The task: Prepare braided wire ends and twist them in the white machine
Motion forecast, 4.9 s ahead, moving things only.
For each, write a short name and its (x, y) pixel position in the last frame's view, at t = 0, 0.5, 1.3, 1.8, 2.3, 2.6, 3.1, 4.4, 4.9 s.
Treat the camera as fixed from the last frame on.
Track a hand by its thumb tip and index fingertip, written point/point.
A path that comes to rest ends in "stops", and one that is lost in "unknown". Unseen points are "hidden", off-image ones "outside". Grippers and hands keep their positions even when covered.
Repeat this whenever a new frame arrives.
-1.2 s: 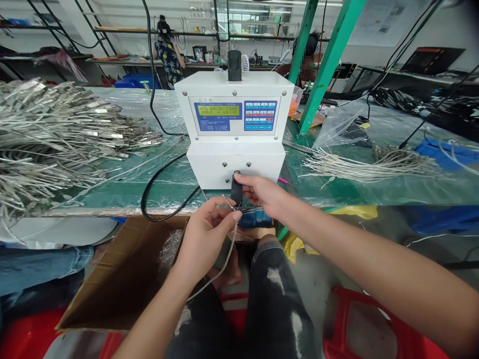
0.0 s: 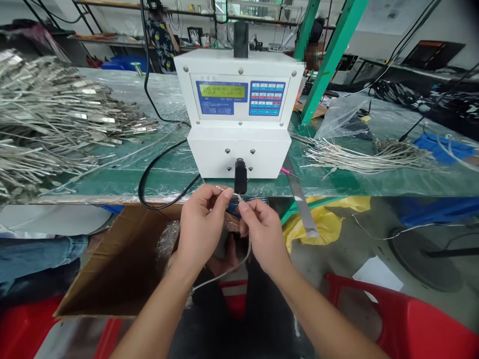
braided silver wire: (248, 253) (197, 265) (216, 290) (229, 251) (232, 233) (234, 229) (236, 230) (189, 290) (213, 298)
left hand: (230, 189)/(229, 200) (185, 244)/(186, 260) (205, 271)/(206, 265) (228, 212)/(227, 217) (235, 195)/(237, 198) (234, 189)/(235, 191) (235, 185)/(234, 191) (167, 268)/(173, 268) (213, 289)/(212, 297)
right hand: (241, 201)/(242, 218) (199, 266)/(203, 285) (213, 294)/(217, 313) (238, 157)/(234, 168) (235, 161)/(238, 165) (235, 160)/(239, 166) (239, 156)/(238, 167) (188, 294)/(195, 311) (219, 304)/(220, 305)

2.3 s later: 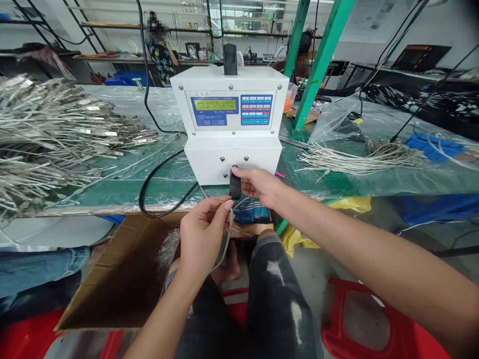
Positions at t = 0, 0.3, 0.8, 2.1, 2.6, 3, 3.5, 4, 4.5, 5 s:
braided silver wire: (228, 237) (229, 234) (231, 235) (187, 295) (210, 301) (228, 304) stops
left hand: (230, 201)/(232, 204) (228, 196)/(230, 198) (229, 192)/(229, 197) (166, 273)/(172, 274) (209, 293)/(210, 301) (234, 306)/(233, 318) (234, 306)/(233, 328) (232, 303)/(235, 325) (237, 305)/(234, 339) (237, 302)/(238, 333)
right hand: (230, 169)/(233, 172) (230, 168)/(234, 173) (233, 164)/(233, 174) (186, 299)/(193, 316) (216, 308)/(217, 308) (232, 280)/(233, 294) (236, 278)/(239, 290) (233, 282)/(236, 297) (230, 283)/(234, 294) (239, 287)/(238, 284)

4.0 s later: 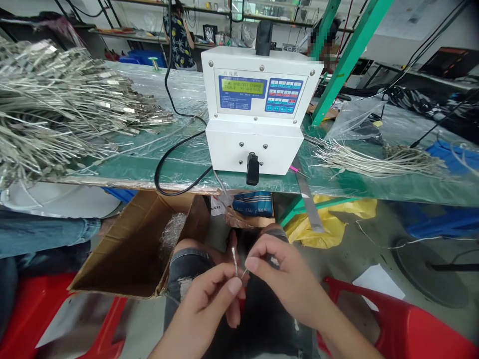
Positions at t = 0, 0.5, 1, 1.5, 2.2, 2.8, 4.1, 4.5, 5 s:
braided silver wire: (239, 278) (243, 280) (241, 280) (239, 278) (224, 289) (236, 302) (234, 334) (248, 328) (248, 324)
left hand: (245, 277)/(245, 298) (249, 280)/(243, 310) (249, 277)/(246, 306) (249, 274)/(242, 300) (235, 284)/(230, 307) (253, 297)/(245, 326) (241, 327)/(250, 342) (237, 323)/(253, 324) (233, 321)/(250, 321)
right hand: (247, 259)/(250, 272) (243, 260)/(246, 271) (251, 265)/(249, 262) (249, 269)/(250, 277) (275, 258)/(272, 261) (258, 297)/(257, 310) (267, 330)/(255, 328) (252, 318)/(257, 331) (251, 304)/(257, 338)

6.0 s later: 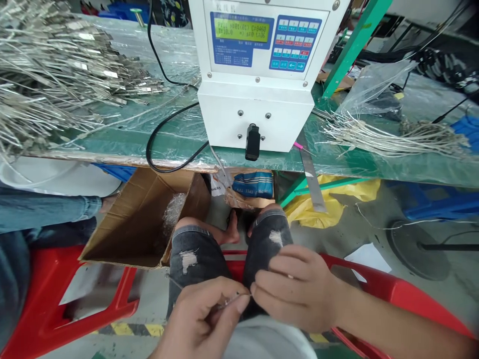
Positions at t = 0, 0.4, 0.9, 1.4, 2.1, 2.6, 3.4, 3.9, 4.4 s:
braided silver wire: (228, 300) (246, 297) (229, 294) (226, 300) (239, 297) (239, 297) (220, 288) (233, 282) (239, 282)
left hand: (240, 294)/(247, 306) (234, 294)/(250, 292) (234, 289)/(245, 289) (242, 291)/(243, 313) (231, 283)/(245, 288) (230, 288)/(246, 289) (240, 282)/(233, 304) (243, 281)/(236, 304) (239, 287)/(238, 300)
right hand: (260, 299)/(254, 306) (247, 286)/(259, 304) (258, 266)/(254, 277) (258, 296)/(253, 302) (252, 278)/(255, 289) (256, 263)/(255, 288) (268, 262)/(265, 267) (264, 276)/(259, 287) (246, 282)/(254, 293)

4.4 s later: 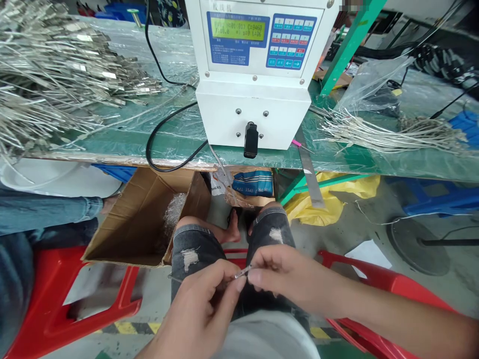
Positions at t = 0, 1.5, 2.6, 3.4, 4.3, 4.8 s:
braided silver wire: (238, 276) (241, 269) (241, 269) (245, 257) stops
left hand: (239, 281)/(238, 294) (242, 273)/(242, 284) (244, 271)/(240, 281) (246, 259)/(248, 267) (252, 258)/(249, 263) (248, 260)/(248, 264)
right hand: (245, 276)/(253, 287) (252, 270)/(251, 266) (284, 217)/(285, 226) (245, 240)/(244, 243) (247, 235)/(249, 244) (247, 236)/(249, 247)

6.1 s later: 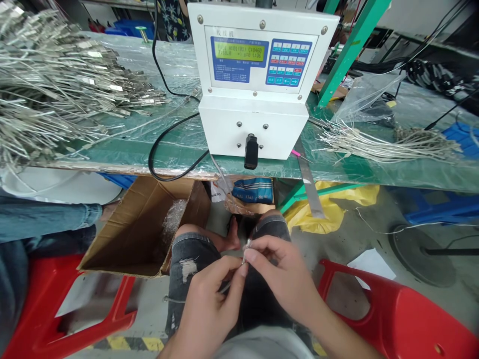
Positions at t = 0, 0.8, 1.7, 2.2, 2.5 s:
braided silver wire: (234, 277) (233, 262) (237, 267) (239, 272) (239, 273)
left hand: (245, 267)/(247, 278) (239, 260)/(236, 273) (243, 271)/(242, 268) (240, 273)/(239, 270) (242, 275)/(239, 275)
right hand: (246, 249)/(243, 256) (271, 231)/(269, 238) (255, 248)/(254, 254) (265, 260)/(253, 251) (252, 267)/(249, 274)

